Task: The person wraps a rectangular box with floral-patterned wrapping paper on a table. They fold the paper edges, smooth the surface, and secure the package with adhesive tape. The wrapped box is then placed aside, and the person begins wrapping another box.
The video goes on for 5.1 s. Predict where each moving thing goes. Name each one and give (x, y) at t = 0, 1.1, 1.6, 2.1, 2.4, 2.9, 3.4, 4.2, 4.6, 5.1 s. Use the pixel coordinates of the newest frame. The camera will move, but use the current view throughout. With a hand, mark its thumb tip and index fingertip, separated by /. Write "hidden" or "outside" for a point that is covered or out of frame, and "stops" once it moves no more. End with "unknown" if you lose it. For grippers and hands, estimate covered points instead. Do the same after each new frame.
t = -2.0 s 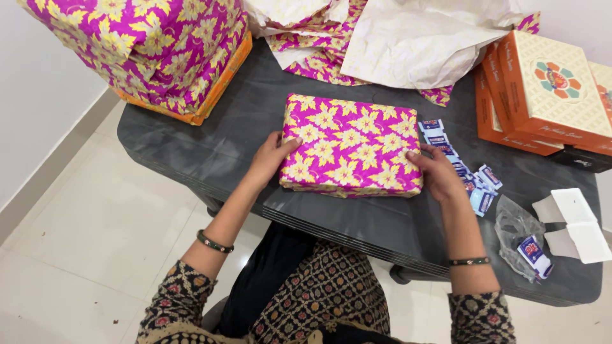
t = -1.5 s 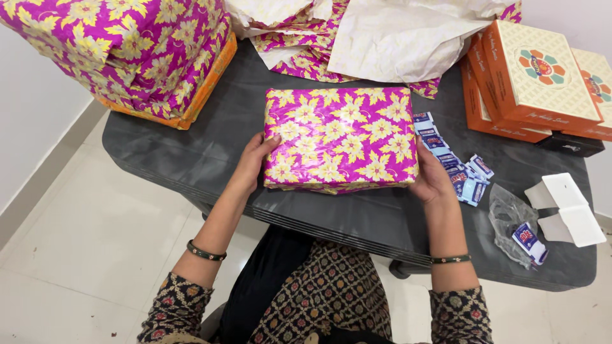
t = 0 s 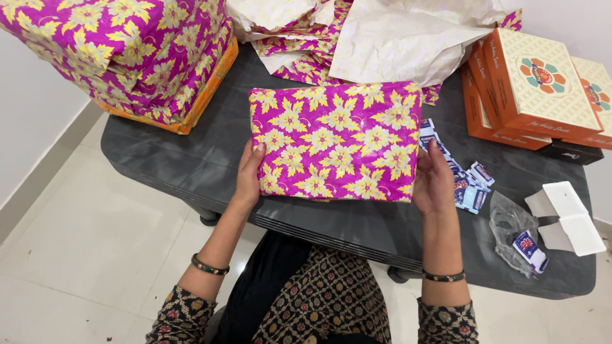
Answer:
box wrapped in magenta floral paper: (337, 141) (340, 152) (342, 151) (348, 120) (349, 136) (337, 146) (336, 145) (334, 157) (310, 119) (275, 45)
left hand: (260, 145)/(267, 133) (260, 147)/(267, 133) (262, 148)/(266, 133) (274, 130)/(269, 105) (281, 145)/(272, 122) (282, 140)/(276, 142) (281, 139)/(275, 141) (277, 137)/(272, 136) (259, 101)/(259, 102) (208, 53)/(192, 53)
right hand: (431, 147)/(405, 144) (404, 166)/(390, 158) (418, 151)/(410, 136) (410, 148)/(432, 119) (407, 160)/(423, 132) (391, 154)/(396, 145) (390, 153)/(395, 145) (393, 174)/(400, 161) (360, 117)/(363, 113) (336, 41)/(334, 27)

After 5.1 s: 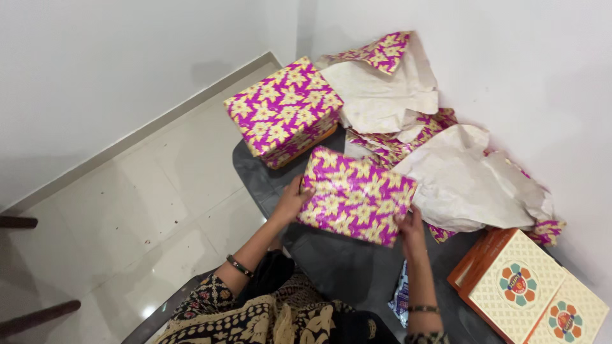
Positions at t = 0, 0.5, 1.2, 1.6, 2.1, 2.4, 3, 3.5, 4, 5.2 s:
box wrapped in magenta floral paper: (356, 197) (303, 132) (299, 146) (298, 147) (295, 144) (289, 140) (286, 139) (286, 139) (285, 140) (286, 128)
floral wrapping paper sheet with white back: (469, 183) (469, 183) (469, 183) (469, 183) (469, 183) (469, 183) (469, 183) (469, 183) (469, 183) (460, 221)
left hand: (314, 189)/(308, 176) (256, 154)/(246, 141) (261, 166)/(255, 167) (262, 167)/(252, 167) (261, 166)/(249, 167) (268, 170)/(231, 162) (274, 194)/(252, 158) (273, 196)/(252, 159) (277, 200)/(255, 166) (386, 222)/(380, 223)
right hand: (396, 215)/(405, 201) (354, 125)/(360, 100) (337, 128)/(338, 119) (336, 128)/(340, 121) (333, 124)/(336, 117) (333, 158)/(331, 119) (337, 155)/(325, 136) (340, 156)/(326, 137) (345, 161)/(331, 137) (419, 250)/(429, 252)

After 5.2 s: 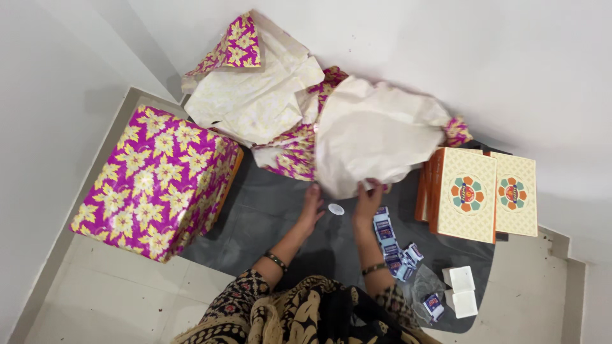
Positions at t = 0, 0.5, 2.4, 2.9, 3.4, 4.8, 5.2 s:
floral wrapping paper sheet with white back: (378, 134) (357, 154) (329, 197) (320, 197) (320, 197) (330, 223) (328, 228)
left hand: (316, 183)/(315, 181) (321, 176)/(321, 165) (289, 245)/(288, 229) unknown
right hand: (359, 183)/(367, 179) (395, 205)/(384, 197) (413, 292)/(422, 291) (412, 292)/(419, 288) (402, 290)/(406, 285) (426, 265)/(438, 250) (475, 239)/(491, 245)

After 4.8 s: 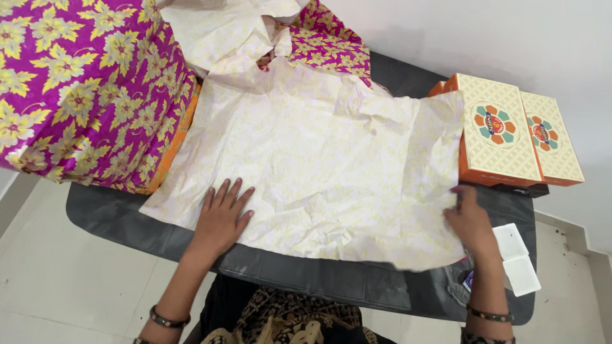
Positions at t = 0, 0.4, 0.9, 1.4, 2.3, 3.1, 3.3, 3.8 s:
floral wrapping paper sheet with white back: (316, 167) (313, 165) (312, 171) (312, 171) (312, 171) (312, 171) (312, 171) (299, 173)
cream and orange sweets box: (493, 126) (488, 123) (512, 115) (403, 136) (341, 163) stops
left hand: (251, 212)/(252, 187) (332, 223)/(339, 197) (337, 224)/(342, 201) (335, 231)/(338, 205) (304, 196)/(299, 181) (304, 195)/(299, 180) (322, 197)/(316, 171) (329, 199)/(331, 173)
right hand: (446, 211)/(458, 190) (502, 168)/(522, 176) (532, 160)/(516, 152) (404, 214)/(408, 194) (387, 219)/(390, 210) (369, 209)/(379, 190) (357, 207)/(374, 185) (402, 210)/(425, 186)

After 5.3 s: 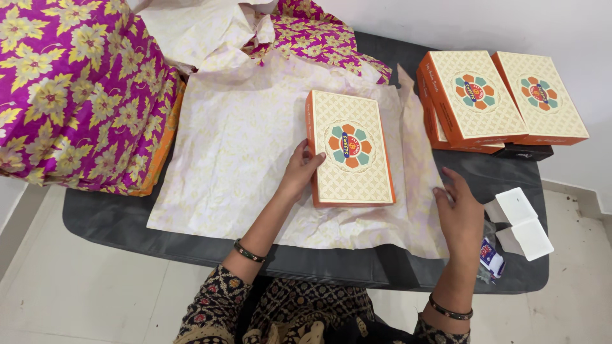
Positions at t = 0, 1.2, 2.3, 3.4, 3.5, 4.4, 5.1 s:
floral wrapping paper sheet with white back: (301, 158) (299, 153) (279, 153) (284, 154) (284, 153) (277, 154) (273, 157)
cream and orange sweets box: (350, 147) (348, 147) (343, 146) (348, 147) (346, 148) (331, 150) (335, 149)
left hand: (324, 155)/(309, 140) (365, 194)/(362, 175) (348, 214)/(333, 198) (324, 174)/(308, 158) (322, 173)/(308, 157) (304, 178)/(293, 160) (309, 177)/(300, 163)
right hand: (435, 190)/(448, 169) (420, 179)/(424, 162) (357, 186)/(351, 172) (366, 174)/(378, 150) (366, 174)/(378, 150) (349, 181)/(364, 151) (329, 188)/(344, 153)

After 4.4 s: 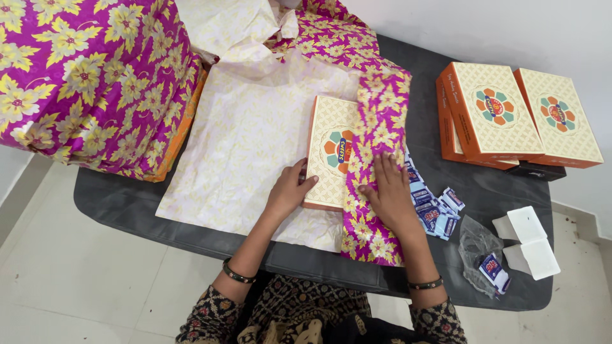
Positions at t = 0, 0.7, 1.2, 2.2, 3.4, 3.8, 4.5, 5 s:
cream and orange sweets box: (346, 153) (350, 153) (350, 154) (356, 151) (356, 152) stops
left hand: (316, 179)/(305, 160) (322, 179)/(312, 163) (326, 184)/(307, 167) (322, 173)/(316, 160) (327, 178)/(319, 163) (363, 166)/(361, 145) (354, 163)/(355, 142) (353, 165)/(353, 144)
right hand: (361, 186)/(378, 157) (341, 191)/(358, 157) (331, 186)/(346, 156) (339, 185)/(350, 157) (335, 212)/(338, 188) (335, 220)/(338, 196) (395, 104)/(401, 104) (400, 109)/(403, 101)

